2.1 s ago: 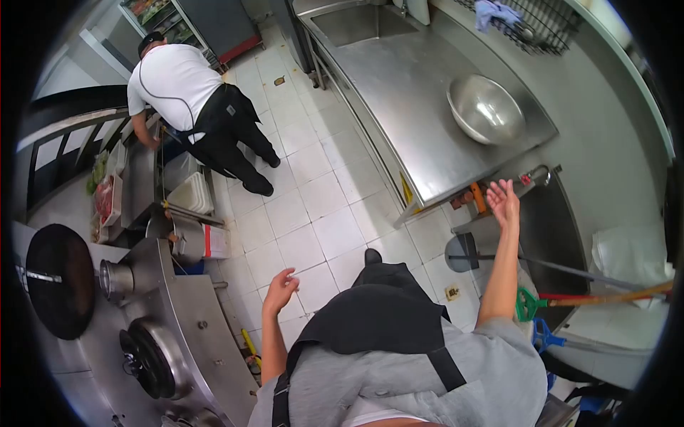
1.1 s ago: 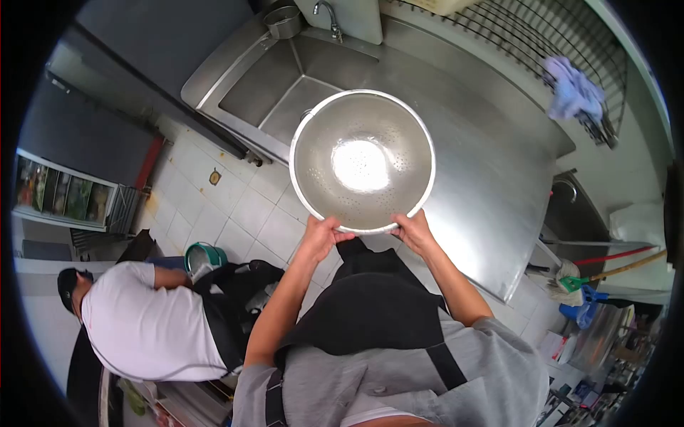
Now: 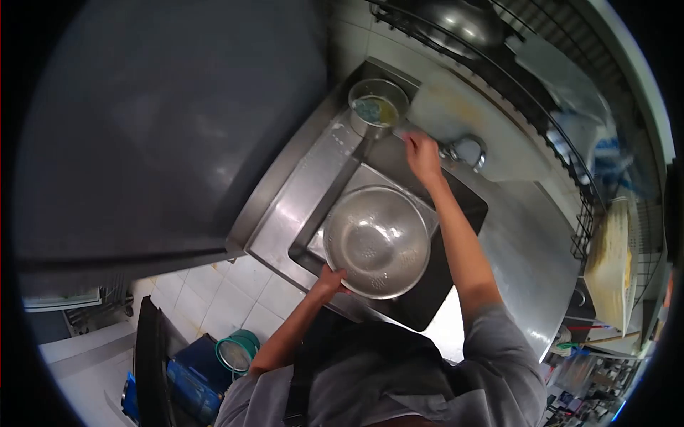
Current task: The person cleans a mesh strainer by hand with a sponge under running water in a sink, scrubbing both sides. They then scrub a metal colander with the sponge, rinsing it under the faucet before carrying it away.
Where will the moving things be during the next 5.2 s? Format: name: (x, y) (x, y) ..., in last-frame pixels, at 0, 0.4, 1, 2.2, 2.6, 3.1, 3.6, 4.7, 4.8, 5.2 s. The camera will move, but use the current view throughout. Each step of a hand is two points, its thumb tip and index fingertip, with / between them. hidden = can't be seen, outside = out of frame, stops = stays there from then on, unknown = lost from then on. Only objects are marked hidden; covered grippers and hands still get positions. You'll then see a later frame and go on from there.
stainless steel colander: (376, 241) (374, 213) (404, 213) (408, 219) (409, 235) (388, 224) (373, 234) (392, 231) (390, 235) (393, 229)
green scouring sponge: (369, 109) (364, 106) (401, 216) (369, 197) (384, 189) (405, 231) hidden (432, 212) (425, 223) (431, 224)
left hand: (348, 272)/(345, 260) (346, 248)/(347, 239) (373, 242)/(372, 234) (373, 243)/(373, 234) (376, 254)/(374, 243) (374, 246)/(362, 229) (368, 244)/(359, 235) (357, 219)/(358, 234) (356, 219)/(357, 234) (351, 214)/(353, 230)
right hand: (409, 142)/(408, 138) (367, 112)/(376, 100) (457, 165)/(462, 161) (370, 206)/(372, 191) (398, 186)/(401, 182) (400, 232)/(401, 225) (374, 250)/(378, 250) (434, 214)/(426, 215) (429, 221)/(424, 222) (435, 215)/(432, 217)

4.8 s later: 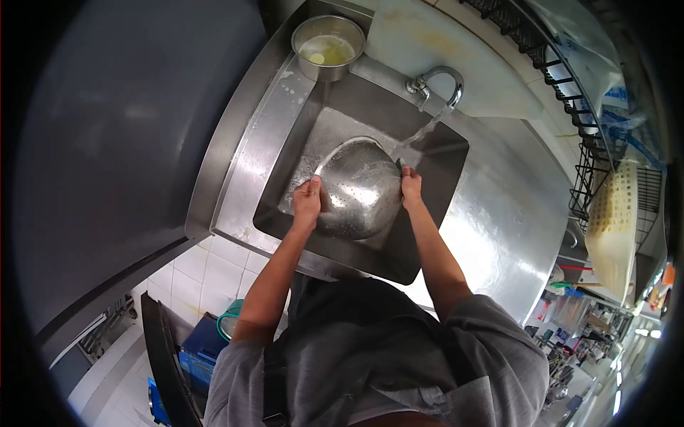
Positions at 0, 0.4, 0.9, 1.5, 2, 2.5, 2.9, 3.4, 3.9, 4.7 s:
stainless steel colander: (358, 189) (359, 181) (357, 198) (349, 179) (381, 211) (360, 200) (398, 170) (397, 170) (408, 187) (403, 177)
green scouring sponge: (400, 167) (406, 167) (383, 167) (400, 177) (341, 76) (336, 60) (332, 49) stops
left hand: (318, 175)/(322, 191) (312, 169)/(318, 187) (327, 169)/(335, 180) (297, 168)/(310, 172) (354, 175)/(362, 185) (367, 157)/(354, 161) (435, 146)/(430, 136) (365, 181)/(362, 152) (360, 198)/(357, 185) (353, 170)/(352, 157)
right hand: (404, 164)/(399, 165) (410, 157)/(407, 159) (382, 170)/(381, 165) (402, 178)/(396, 176) (341, 90)/(344, 73) (386, 145)/(390, 154) (450, 172)/(436, 176) (399, 140)/(395, 142) (400, 139)/(394, 139) (439, 219)/(443, 202)

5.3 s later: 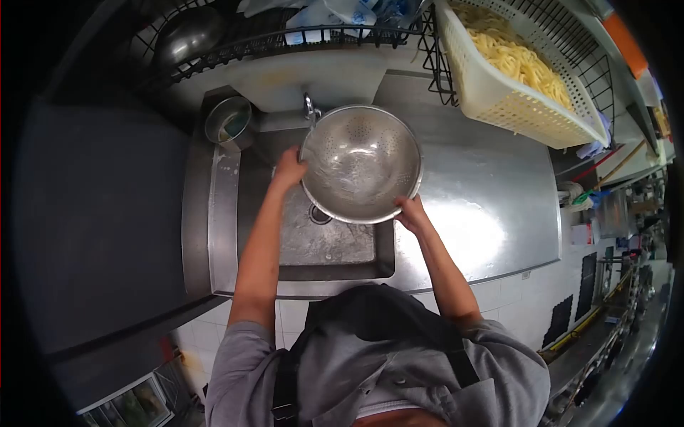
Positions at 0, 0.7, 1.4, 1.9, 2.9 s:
stainless steel colander: (360, 163) (295, 196) (362, 174) (459, 197) (522, 321)
left hand: (304, 157)/(299, 146) (289, 243)/(287, 241) (326, 169)/(332, 167) (341, 125)/(337, 120) (489, 268)/(495, 234)
right hand: (393, 199)/(391, 189) (327, 169)/(332, 158) (410, 217)/(405, 181) (476, 261)/(500, 240) (508, 337)/(507, 336)

